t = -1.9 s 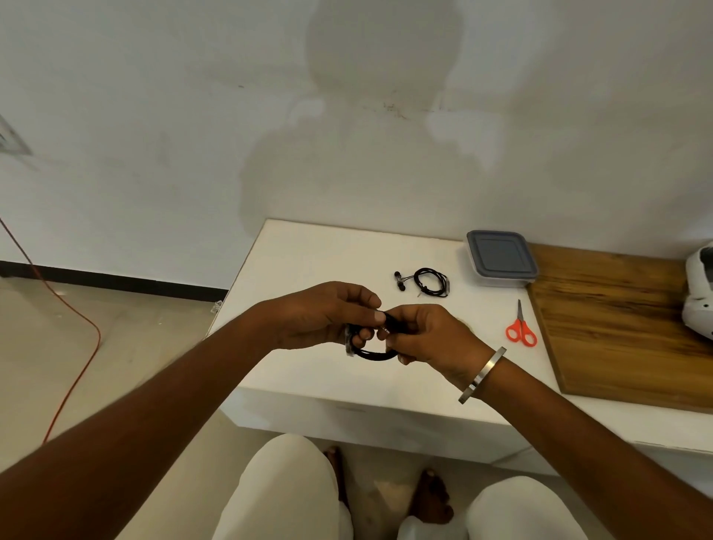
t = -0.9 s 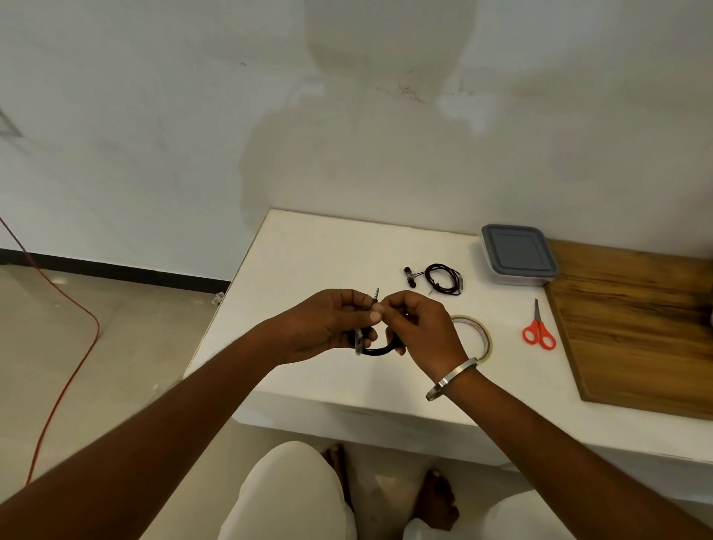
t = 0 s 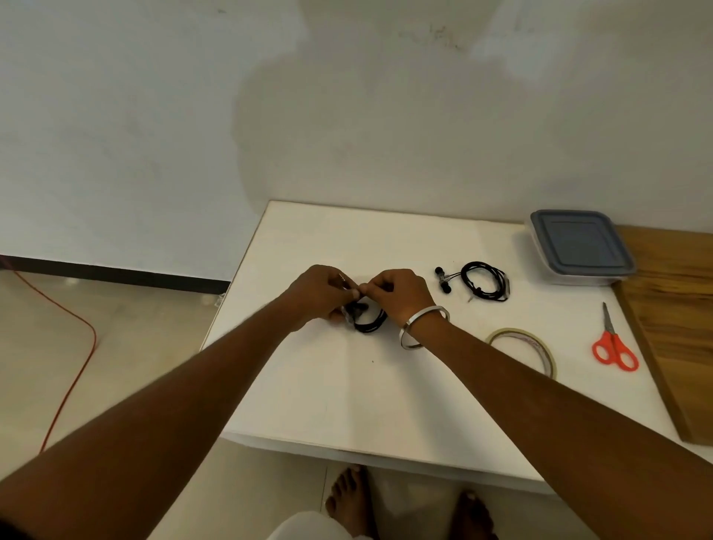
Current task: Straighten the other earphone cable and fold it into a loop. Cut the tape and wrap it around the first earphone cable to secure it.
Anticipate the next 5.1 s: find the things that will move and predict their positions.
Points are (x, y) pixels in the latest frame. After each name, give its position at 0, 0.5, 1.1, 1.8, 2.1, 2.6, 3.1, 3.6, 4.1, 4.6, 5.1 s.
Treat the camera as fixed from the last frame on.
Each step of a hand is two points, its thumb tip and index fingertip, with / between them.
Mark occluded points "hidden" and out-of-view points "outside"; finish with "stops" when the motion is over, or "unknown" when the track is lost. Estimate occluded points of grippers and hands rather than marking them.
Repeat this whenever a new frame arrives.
roll of clear tape: (520, 354) (520, 354) (520, 354) (510, 359) (510, 360) (505, 359) (520, 361) (517, 368) (512, 377) (508, 385) (502, 398)
left hand: (357, 295)/(351, 292) (352, 292)/(341, 292) (361, 275)/(355, 275) (501, 339)/(502, 318) (487, 333)/(500, 325) (497, 325)/(505, 321) (568, 362)/(558, 312) (577, 377)/(558, 342) (560, 406)/(560, 348) (553, 374)/(553, 361) (545, 407)/(554, 358)
right hand: (361, 284)/(367, 291) (365, 285)/(364, 283) (505, 290)/(498, 287) (544, 352)/(543, 344) (546, 347)/(542, 329) (554, 337)/(539, 324) (550, 329)/(545, 315) (543, 328)/(545, 313) (547, 334)/(546, 316) (548, 334)/(552, 320) (548, 337)/(550, 323)

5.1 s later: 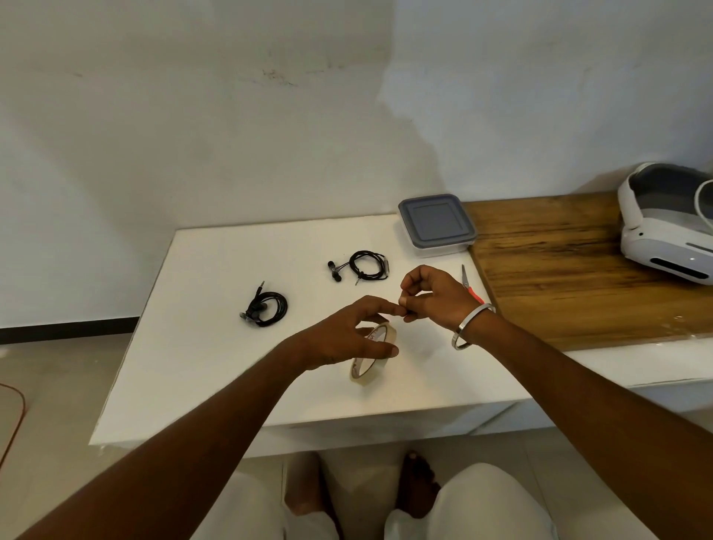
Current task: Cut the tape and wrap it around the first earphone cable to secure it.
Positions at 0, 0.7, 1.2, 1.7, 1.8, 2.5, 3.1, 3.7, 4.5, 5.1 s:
roll of clear tape: (373, 353) (369, 356) (368, 358) (370, 345) (371, 344) (380, 336) (381, 337) (383, 345) (394, 345) (395, 346)
left hand: (398, 350)/(405, 313) (394, 352)/(400, 317) (393, 354)/(399, 317) (392, 350)/(393, 295) (393, 348)/(392, 293) (386, 314)/(379, 280) (378, 300)/(379, 278) (383, 310)/(381, 286) (397, 315)/(391, 280) (395, 312)/(393, 281)
right hand: (403, 298)/(403, 287) (398, 302)/(399, 287) (397, 298)/(395, 289) (386, 318)/(383, 333) (382, 318)/(381, 334) (385, 327)/(382, 331) (385, 333)/(384, 337) (394, 340)/(388, 342) (401, 352)/(397, 349) (457, 290)/(472, 287)

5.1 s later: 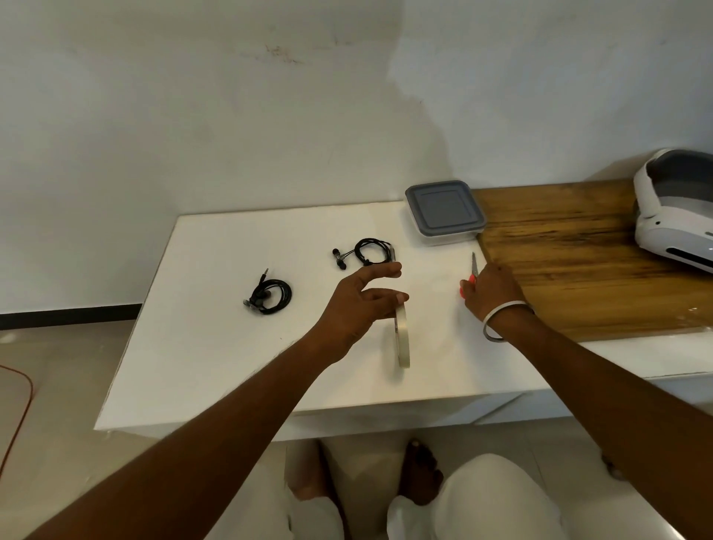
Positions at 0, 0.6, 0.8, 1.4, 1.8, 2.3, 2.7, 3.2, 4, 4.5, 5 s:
roll of clear tape: (402, 335) (396, 338) (396, 338) (394, 343) (393, 352) (394, 359) (391, 360) (385, 358) (389, 340) (404, 336) (404, 341)
red-handled scissors: (472, 278) (463, 290) (455, 293) (450, 308) (455, 320) (436, 326) (436, 322) (445, 293) (482, 315) stops
left hand: (402, 300)/(400, 269) (406, 310)/(401, 268) (405, 313)/(403, 269) (398, 307)/(398, 272) (397, 315)/(401, 278) (402, 321)/(409, 282) (401, 321)/(411, 283) (397, 321)/(399, 271) (380, 307)/(368, 271) (388, 310)/(369, 286) (387, 316)/(385, 306)
right hand: (465, 279)/(480, 277) (462, 287)/(485, 298) (454, 302)/(476, 313) (453, 324)/(453, 323) (458, 341)/(472, 337) (438, 344)/(454, 348) (439, 338)/(456, 341) (445, 311)/(469, 315) (389, 315)/(384, 314) (407, 310)/(398, 302) (415, 323)/(401, 305)

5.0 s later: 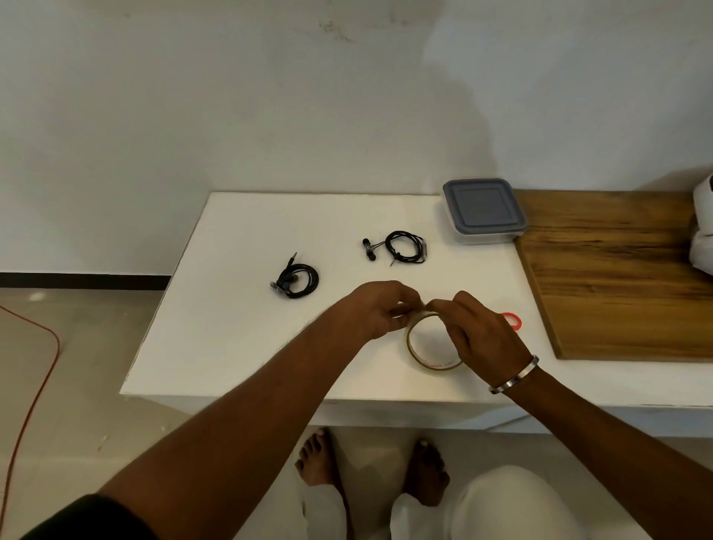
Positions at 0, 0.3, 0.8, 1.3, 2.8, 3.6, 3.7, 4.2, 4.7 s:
black coiled earphones: (296, 279) (296, 279) (296, 279) (296, 279) (296, 279) (312, 278) (312, 276) (305, 273) (299, 269)
left hand: (417, 313)/(416, 302) (419, 319)/(419, 306) (392, 302)/(389, 281) (358, 315)/(369, 271) (312, 292)/(327, 255) (316, 286)/(300, 275) (315, 283)/(298, 276) (283, 315)/(285, 302) (271, 300)/(278, 296)
right hand: (445, 322)/(432, 303) (446, 326)/(434, 303) (441, 315)/(428, 300) (440, 319)/(427, 307) (322, 263)/(323, 264) (359, 273)/(354, 268) (362, 276)/(356, 269) (363, 280)/(355, 272) (363, 284)/(355, 276)

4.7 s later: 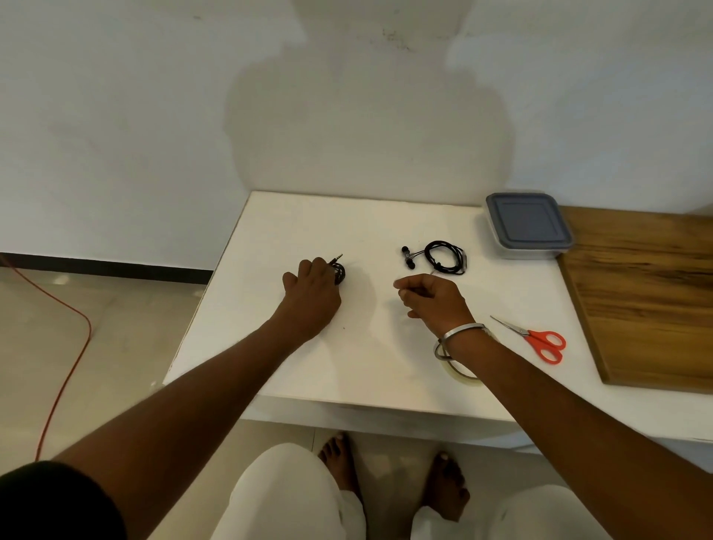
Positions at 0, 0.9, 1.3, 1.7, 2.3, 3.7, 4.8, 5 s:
black coiled earphones: (336, 273) (371, 294) (390, 299) (396, 302) (400, 304) (397, 318) (391, 333) (390, 335)
left hand: (310, 302)/(318, 299) (363, 279)/(377, 286) (386, 296)/(398, 292) (395, 306)/(408, 292) (398, 311)/(408, 293) (396, 305)/(391, 301) (388, 300)/(389, 312) (395, 307)/(391, 311)
right hand: (405, 293)/(397, 284) (395, 308)/(389, 298) (406, 316)/(402, 312) (405, 318)/(401, 316) (403, 320)/(395, 314) (401, 310)/(415, 300) (399, 305)/(398, 302) (397, 303)/(394, 301)

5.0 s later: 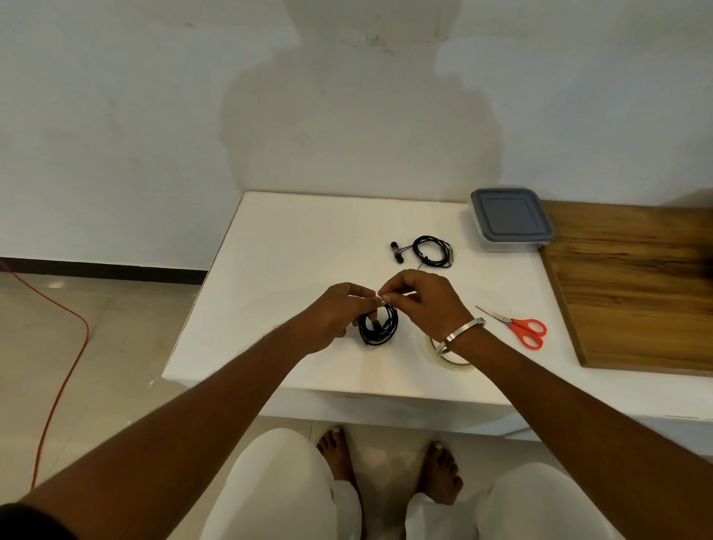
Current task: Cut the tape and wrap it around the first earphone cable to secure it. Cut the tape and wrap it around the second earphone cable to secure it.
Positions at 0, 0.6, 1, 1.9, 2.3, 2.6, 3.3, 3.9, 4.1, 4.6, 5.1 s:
black coiled earphones: (378, 324) (380, 330) (382, 332) (369, 309) (352, 306) (335, 302) (348, 293) stops
black coiled earphones: (429, 251) (429, 251) (429, 251) (429, 251) (429, 251) (429, 251) (429, 251) (441, 254) (443, 254) (431, 267) (418, 281)
left hand: (383, 298)/(380, 303) (374, 303)/(376, 292) (377, 309)/(378, 295) (363, 281)/(366, 286) (342, 276)/(346, 275) (327, 290)/(327, 279) (365, 255)/(366, 248) (443, 264)/(433, 255) (433, 260)/(435, 254) (424, 255)/(429, 247) (450, 319)/(440, 312)
right hand: (385, 295)/(382, 293) (384, 291)/(384, 289) (385, 306)/(387, 295) (372, 294)/(369, 299) (356, 284)/(355, 282) (339, 279)/(342, 281) (414, 247)/(410, 249) (500, 283)/(494, 280) (508, 293)/(500, 288) (473, 330)/(481, 315) (492, 347)/(485, 342)

